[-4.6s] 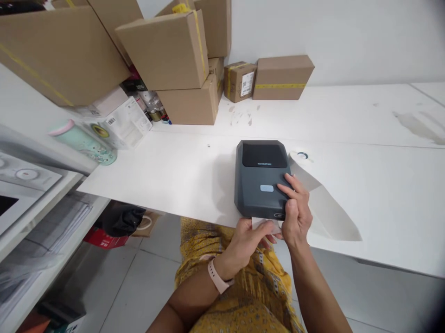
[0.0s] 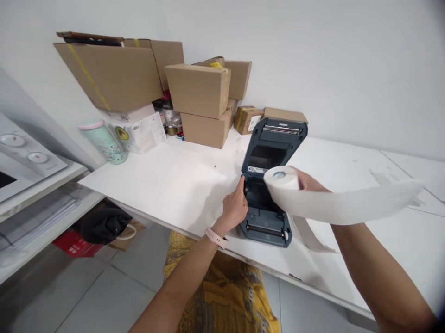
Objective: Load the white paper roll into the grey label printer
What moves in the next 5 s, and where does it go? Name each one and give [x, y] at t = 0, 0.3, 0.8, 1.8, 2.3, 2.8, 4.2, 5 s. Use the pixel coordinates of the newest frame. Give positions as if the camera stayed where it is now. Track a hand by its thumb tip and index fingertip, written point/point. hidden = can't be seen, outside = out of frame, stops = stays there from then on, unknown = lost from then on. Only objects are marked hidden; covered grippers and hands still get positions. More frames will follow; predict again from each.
grey label printer: [268, 187] [266, 177] [266, 178] [265, 185] [266, 183] [267, 183] [268, 204] [267, 203]
wide white paper roll: [282, 183] [259, 193] [255, 194] [259, 193] [262, 197] [266, 199] hidden hidden
left hand: [242, 198]/[242, 177] [241, 197]/[241, 177] [241, 197]/[241, 177] [243, 196]/[241, 179] [244, 181]/[237, 165] [267, 103]/[280, 115] [257, 232]/[266, 222] [257, 231]/[265, 225]
right hand: [280, 194]/[275, 177] [261, 205]/[253, 186] [252, 200]/[247, 184] [250, 234]/[247, 211] [256, 251]/[255, 227] [258, 255]/[253, 236] [262, 199]/[253, 191] [273, 189]/[273, 177]

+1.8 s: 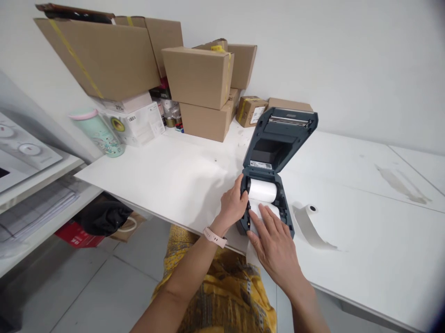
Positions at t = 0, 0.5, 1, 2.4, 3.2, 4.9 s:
grey label printer: [268, 180] [269, 179] [270, 179] [271, 201] stops
left hand: [245, 191]/[243, 174] [246, 176]/[238, 159] [275, 90]/[288, 105] [258, 230]/[269, 220] [258, 230]/[267, 223] [264, 255]/[260, 258]
right hand: [250, 231]/[248, 208] [256, 248]/[257, 225] [259, 253]/[254, 234] [265, 197]/[255, 187] [276, 185]/[277, 173] [267, 210]/[250, 170]

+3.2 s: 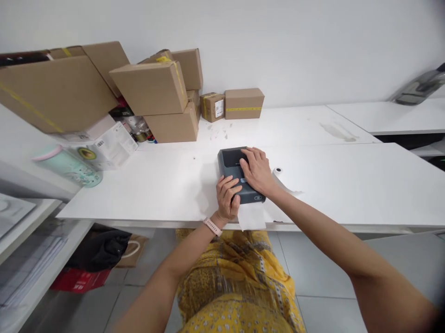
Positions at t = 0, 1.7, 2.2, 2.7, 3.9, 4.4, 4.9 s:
left hand: [237, 197]/[242, 190] [248, 215]/[249, 221] [246, 210]/[245, 229] [246, 211]/[241, 231] [241, 208]/[236, 226] [220, 195]/[221, 194] [227, 197]/[219, 185]
right hand: [241, 161]/[240, 151] [239, 181]/[220, 157] [242, 182]/[220, 157] [240, 181]/[221, 157] [243, 179]/[222, 159] [244, 180]/[222, 156] [269, 183]/[264, 169]

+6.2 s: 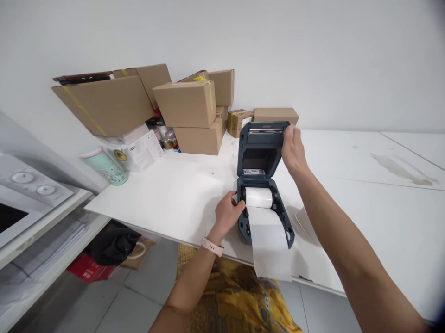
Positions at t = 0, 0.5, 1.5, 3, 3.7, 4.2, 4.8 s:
wide white paper roll: [259, 197] [256, 195] [291, 183] [287, 187] stops
small narrow paper roll: [303, 220] [303, 220] [303, 220] hidden [253, 203] stops
right hand: [291, 127]/[284, 125] [257, 204]/[249, 186] [285, 188]/[288, 174] unknown

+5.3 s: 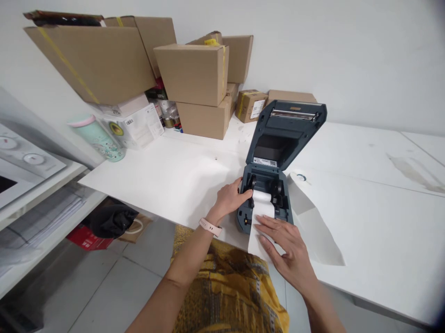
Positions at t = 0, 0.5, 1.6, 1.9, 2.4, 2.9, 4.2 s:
grey label printer: [268, 177] [269, 175] [269, 197] stops
left hand: [252, 190]/[247, 180] [260, 210]/[237, 182] [252, 233]/[230, 199] [253, 212]/[236, 193] [254, 214]/[242, 194] [257, 242]/[258, 256] [236, 219]/[236, 203]
right hand: [263, 236]/[255, 228] [264, 239]/[256, 229] [280, 234]/[273, 215] [286, 221]/[303, 205] [283, 219]/[296, 202] [292, 232]/[275, 212] [287, 226]/[281, 210]

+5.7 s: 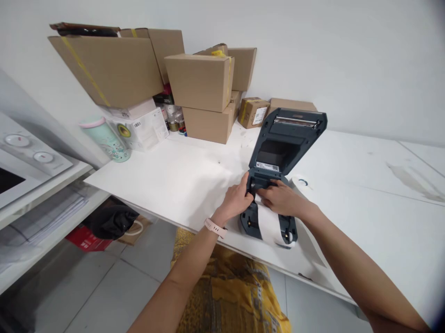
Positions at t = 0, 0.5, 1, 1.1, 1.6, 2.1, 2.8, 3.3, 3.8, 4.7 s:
wide white paper roll: [300, 185] [300, 185] [300, 185] [300, 185] [302, 185] [287, 182] [265, 192] stops
small narrow paper roll: [264, 199] [369, 181] [324, 209] stops
left hand: [250, 195]/[249, 172] [246, 194]/[248, 173] [246, 194]/[250, 176] [246, 194]/[250, 176] [245, 194]/[249, 174] [245, 194]/[249, 173] [246, 194]/[249, 173] [246, 193]/[248, 175] [249, 193]/[248, 178] [264, 232]/[239, 196]
right hand: [263, 199]/[257, 197] [356, 197]/[358, 176] [323, 213]/[324, 203] [336, 208]/[336, 196] [301, 193]/[302, 179] [284, 195]/[280, 175] [260, 197]/[254, 184] [255, 235]/[253, 212] [256, 237]/[252, 214] unknown

